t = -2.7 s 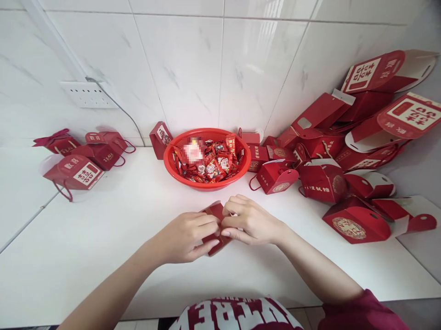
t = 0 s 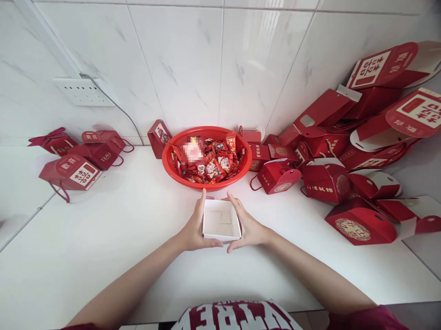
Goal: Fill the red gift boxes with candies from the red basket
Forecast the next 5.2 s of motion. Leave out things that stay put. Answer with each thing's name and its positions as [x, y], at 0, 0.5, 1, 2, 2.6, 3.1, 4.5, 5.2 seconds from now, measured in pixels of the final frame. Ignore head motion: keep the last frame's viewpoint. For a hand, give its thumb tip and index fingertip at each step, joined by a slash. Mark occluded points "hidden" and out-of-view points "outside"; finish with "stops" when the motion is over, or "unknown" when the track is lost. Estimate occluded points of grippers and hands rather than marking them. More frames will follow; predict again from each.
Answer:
red gift box with double-happiness label: [221, 221] [215, 213] [215, 211] [215, 210] [215, 208] [215, 209] [214, 208] [216, 213]
orange-red wrapped candy: hidden hidden hidden [209, 174] [212, 171] [214, 171] [225, 227] [225, 227]
dark red candy with white emblem: hidden hidden hidden hidden hidden hidden [200, 171] [224, 224]
left hand: [223, 247]/[206, 191] [214, 237]/[204, 193] [217, 229]/[210, 195] [214, 228]/[208, 193] [215, 228]/[208, 192] [216, 227]/[206, 192] [216, 227]/[206, 191] [216, 235]/[208, 194]
right hand: [229, 255]/[229, 192] [218, 242]/[228, 188] [218, 173]/[213, 173] [213, 172]/[206, 171] [214, 165]/[214, 168] [217, 162]/[217, 166] [201, 173]/[198, 172] [246, 206]/[239, 192]

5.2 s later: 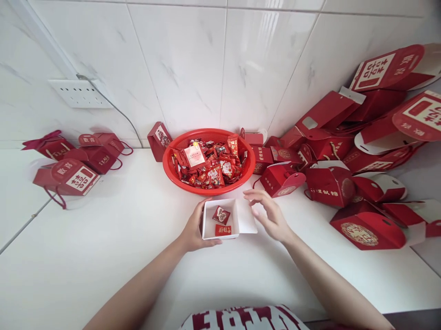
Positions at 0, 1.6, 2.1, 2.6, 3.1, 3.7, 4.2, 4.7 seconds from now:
red gift box with double-happiness label: [220, 220] [243, 231] [244, 224] [246, 223] [248, 226] [252, 228] [249, 248] [245, 255]
red candy with white dots: hidden hidden hidden [189, 151] [199, 158] [224, 230] [224, 230] hidden
pink and red snack packet with yellow corner: [194, 155] [196, 154] [224, 166] stops
left hand: [221, 243]/[211, 199] [195, 156]/[182, 146] [190, 138]/[187, 128] [195, 154]/[186, 156] [208, 160]/[203, 164] [184, 219]/[193, 207] [206, 255]/[203, 224] [213, 232]/[214, 229]
right hand: [253, 213]/[244, 198] [230, 256]/[238, 201] [231, 256]/[236, 201] [230, 258]/[235, 202] [233, 256]/[237, 201] [236, 260]/[242, 200] [258, 253]/[255, 216] [236, 234]/[234, 224]

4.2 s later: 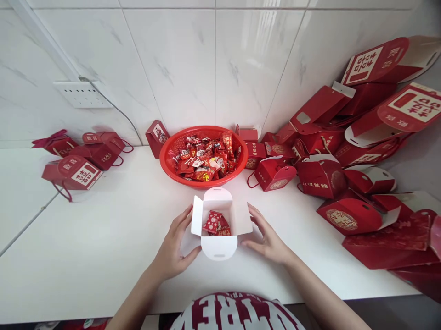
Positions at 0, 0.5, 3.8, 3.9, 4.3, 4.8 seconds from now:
red gift box with double-happiness label: [219, 224] [215, 224] hidden [52, 195] stops
small red gift box with cord handle: [275, 174] [275, 174] [275, 174] [275, 174] [275, 174] [245, 216]
left hand: [197, 242]/[193, 213] [203, 221]/[205, 219] unknown
right hand: [244, 240]/[243, 207] [224, 222]/[223, 214] [352, 221]/[352, 216] [373, 224]/[373, 219] [300, 170]/[289, 160] [247, 220]/[242, 226]

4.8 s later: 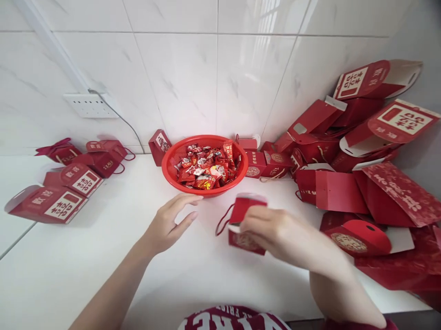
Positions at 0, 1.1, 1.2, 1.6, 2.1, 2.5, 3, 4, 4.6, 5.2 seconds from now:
small red gift box with cord handle: [248, 225] [218, 227] [219, 228] [218, 230] [222, 231] [221, 229] [222, 229] [218, 232] [217, 227] [217, 225]
left hand: [196, 216]/[203, 204] [219, 245]/[219, 212] [215, 240]/[217, 210] [213, 244]/[209, 207] [218, 253]/[217, 210] [217, 250]/[217, 210] [216, 249]/[217, 209] [209, 246]/[207, 234] [213, 244]/[209, 203] [217, 246]/[214, 207]
right hand: [250, 228]/[246, 235] [255, 196]/[250, 192] [252, 200]/[247, 201] [229, 229]/[212, 210] [230, 252]/[214, 204] [227, 248]/[218, 204] [245, 235]/[235, 216] [224, 257]/[227, 205] [223, 254]/[230, 203] [228, 253]/[232, 200]

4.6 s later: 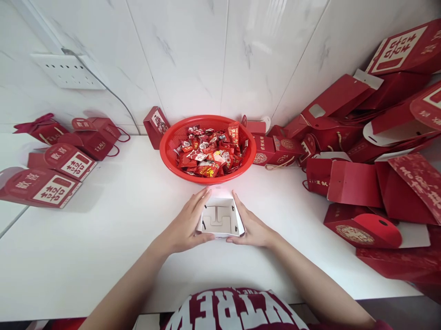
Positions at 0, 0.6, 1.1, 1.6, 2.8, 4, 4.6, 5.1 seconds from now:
small red gift box with cord handle: [220, 217] [220, 216] [222, 212] [216, 209] stops
pink and red snack packet with yellow corner: [221, 157] [221, 157] [221, 157] [221, 157] [221, 157] [217, 151] [206, 122] [184, 148]
red snack packet with cream stripe: hidden hidden hidden hidden [216, 136] [182, 158] stops
left hand: [216, 234]/[212, 192] [219, 236]/[217, 196] [225, 237]/[204, 185] [218, 229]/[209, 188] stops
right hand: [226, 243]/[235, 192] [232, 244]/[239, 190] [225, 234]/[238, 186] [243, 220]/[234, 188] [229, 146]/[228, 129] [227, 149]/[227, 144] [225, 132]/[221, 122] [207, 163]/[208, 158]

